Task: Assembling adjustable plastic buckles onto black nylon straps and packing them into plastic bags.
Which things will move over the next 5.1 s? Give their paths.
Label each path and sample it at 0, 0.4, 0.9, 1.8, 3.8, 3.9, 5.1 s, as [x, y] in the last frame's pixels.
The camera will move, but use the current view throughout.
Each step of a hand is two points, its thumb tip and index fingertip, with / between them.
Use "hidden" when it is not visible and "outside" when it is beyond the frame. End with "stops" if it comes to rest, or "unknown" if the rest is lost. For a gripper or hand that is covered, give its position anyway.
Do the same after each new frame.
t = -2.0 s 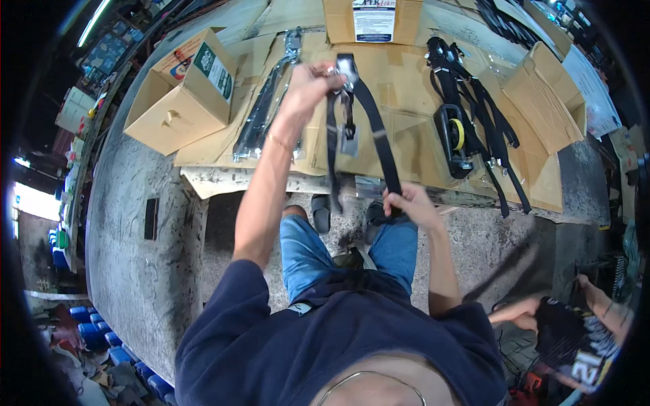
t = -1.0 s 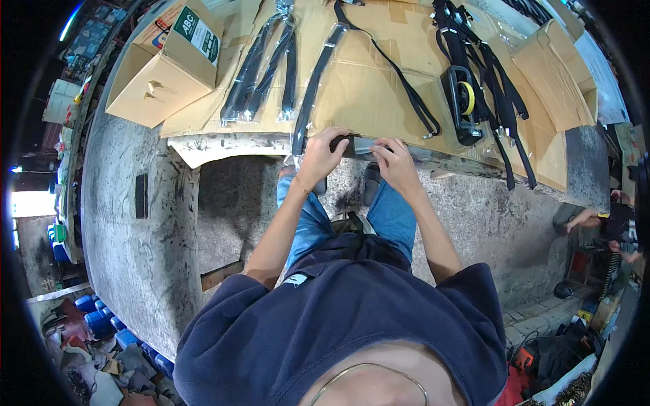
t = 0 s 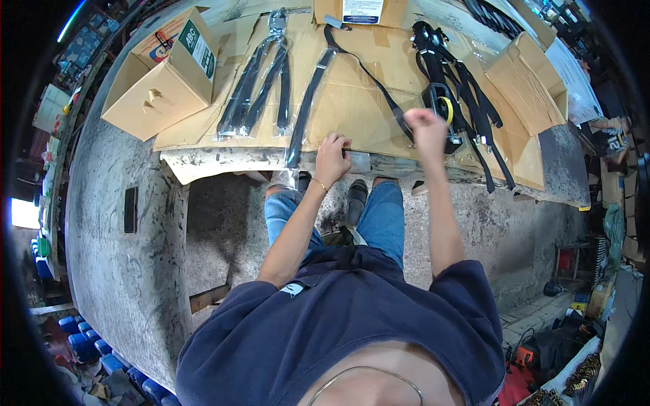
black Y-shaped nylon strap with tag: [333, 51] [333, 51] [333, 51] [333, 51] [357, 74] stops
long clear plastic sleeve: hidden [580, 234] [413, 194] [405, 194] [371, 174] stops
left hand: [346, 154]/[348, 144] [338, 151]/[339, 143] [405, 198]/[410, 182] [402, 191]/[401, 185] [378, 169]/[375, 167] [378, 171]/[376, 168] [366, 168]/[364, 167]

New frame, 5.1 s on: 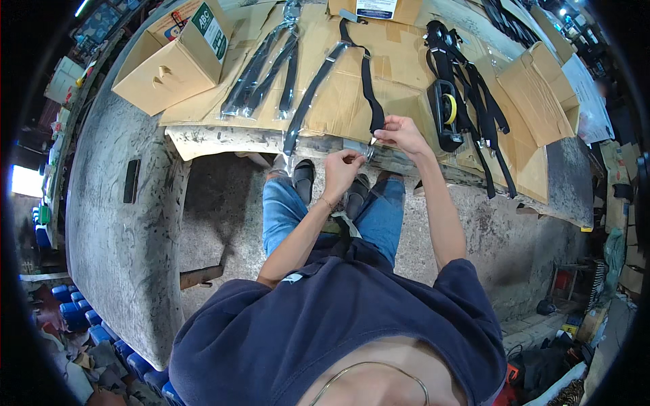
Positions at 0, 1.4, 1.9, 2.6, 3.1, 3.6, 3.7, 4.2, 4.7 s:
black Y-shaped nylon strap with tag: [365, 66] [368, 63] [368, 63] [370, 64] [368, 62] [370, 63] [369, 61] [370, 61] [353, 56]
long clear plastic sleeve: [365, 165] [368, 165] [369, 165] [370, 163] [366, 165] [367, 163] [365, 163] [366, 165] [361, 150]
left hand: [363, 158]/[361, 158] [367, 158]/[364, 156] [368, 154]/[366, 152] [373, 147]/[375, 147] [365, 140]/[370, 142] [368, 148]/[367, 143] [366, 146]/[365, 142] [371, 145]/[367, 141] [368, 119]/[360, 109]
right hand: [377, 133]/[378, 126] [373, 139]/[378, 130] [372, 141]/[377, 132] [374, 133]/[381, 134] [375, 131]/[376, 127] [373, 126]/[376, 126] [372, 124]/[378, 125] [373, 112]/[372, 115] [370, 104]/[368, 108]

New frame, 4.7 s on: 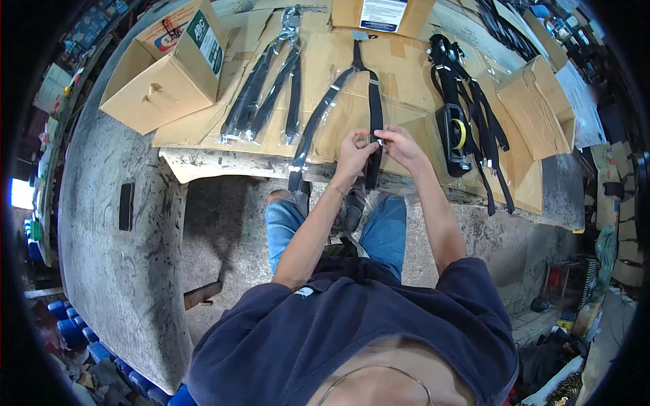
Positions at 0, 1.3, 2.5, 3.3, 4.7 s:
black Y-shaped nylon strap with tag: [371, 83] [353, 96] [356, 98] [369, 102] [370, 166]
long clear plastic sleeve: [371, 176] [370, 157] [372, 155] [379, 156] [383, 201]
left hand: [378, 144]/[369, 133] [373, 115]/[362, 112] [362, 104]/[356, 107] [373, 132]/[366, 131] [369, 166]/[369, 152]
right hand: [380, 128]/[377, 132] [372, 98]/[370, 98] [360, 92]/[364, 88] [375, 102]/[375, 95] [381, 170]/[380, 150]

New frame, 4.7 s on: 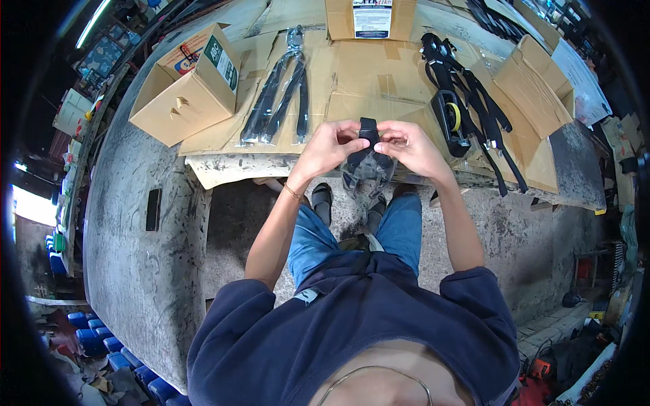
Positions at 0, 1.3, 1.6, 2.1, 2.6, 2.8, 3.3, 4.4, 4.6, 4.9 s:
black Y-shaped nylon strap with tag: [368, 147] [354, 101] [358, 103] [365, 107] [363, 110] [364, 110] [362, 115] [348, 114] [349, 113] [354, 111]
long clear plastic sleeve: [384, 178] [374, 150] [377, 148] [389, 153] [389, 153] [389, 154] [386, 166] [362, 184] [363, 183] [372, 164]
left hand: [366, 146]/[366, 135] [355, 113]/[352, 94] [357, 113]/[351, 91] [361, 128]/[360, 115] [351, 109]/[347, 114] [355, 109]/[354, 113] [363, 112]/[361, 107] [350, 98]/[347, 100] [351, 101]/[350, 102] [351, 103]/[348, 104]
right hand: [377, 149]/[375, 132] [371, 104]/[366, 97] [371, 102]/[367, 94] [382, 98]/[380, 92] [378, 105]/[378, 97] [378, 108]/[376, 100] [374, 108]/[382, 103] [358, 128]/[355, 112] [356, 132]/[355, 114] [356, 113]/[361, 88]

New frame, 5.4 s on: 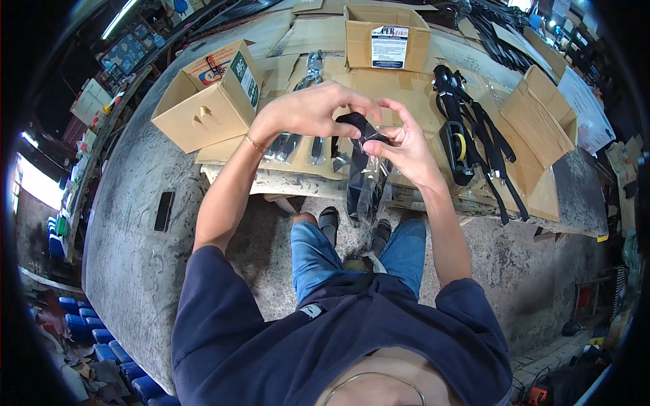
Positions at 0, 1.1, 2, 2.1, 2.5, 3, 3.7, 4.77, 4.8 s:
black Y-shaped nylon strap with tag: [364, 142] [361, 158] [316, 112] [307, 113] [277, 112] [273, 116] [303, 125] [304, 111] [304, 111]
long clear plastic sleeve: [376, 183] [379, 188] [373, 152] [369, 157] [326, 135] [309, 123] [329, 149] hidden hidden
left hand: [354, 136]/[376, 119] [349, 154]/[364, 145] [296, 105]/[315, 100] [284, 105]/[305, 97] [263, 100]/[276, 92] [259, 101]/[273, 92] [294, 120]/[309, 109] [307, 105]/[315, 90] [306, 104]/[313, 89]
right hand: [365, 147]/[377, 105] [374, 164]/[377, 123] [376, 184]/[382, 168] [374, 192]/[375, 176] [327, 180]/[332, 150] [283, 161]/[283, 164] [317, 118]/[321, 110] [309, 127]/[311, 115] [309, 128]/[310, 115]

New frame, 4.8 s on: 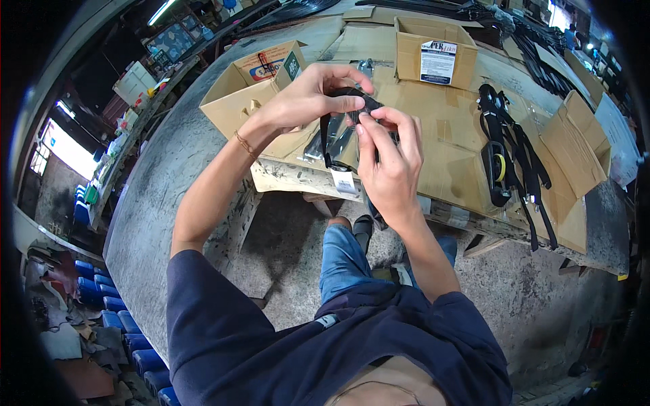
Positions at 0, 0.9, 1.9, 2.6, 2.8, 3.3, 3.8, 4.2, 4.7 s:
black Y-shaped nylon strap with tag: [362, 114] [367, 129] [343, 203] [364, 244] [370, 244] [379, 246] [380, 252] [373, 243] [371, 242]
long clear plastic sleeve: hidden [388, 172] [374, 204] [382, 241] [385, 240] [398, 244] [397, 247] [384, 237] [380, 247]
small piece of clear tape: hidden hidden hidden hidden hidden [503, 197] [499, 196] [449, 231] [377, 238]
left hand: [364, 108]/[371, 94] [350, 128]/[374, 106] [332, 201]/[328, 203] [349, 243]/[345, 249] [353, 244]/[349, 251] [365, 246]/[360, 254] [364, 250]/[360, 259] [372, 239]/[371, 244] [373, 243]/[370, 247]
right hand: [364, 130]/[367, 119] [366, 135]/[370, 106] [475, 173]/[476, 167] [502, 191]/[502, 195] [506, 186]/[505, 188] [505, 204]/[506, 196] [504, 209]/[502, 191] [454, 228]/[458, 220] [381, 236]/[382, 233]

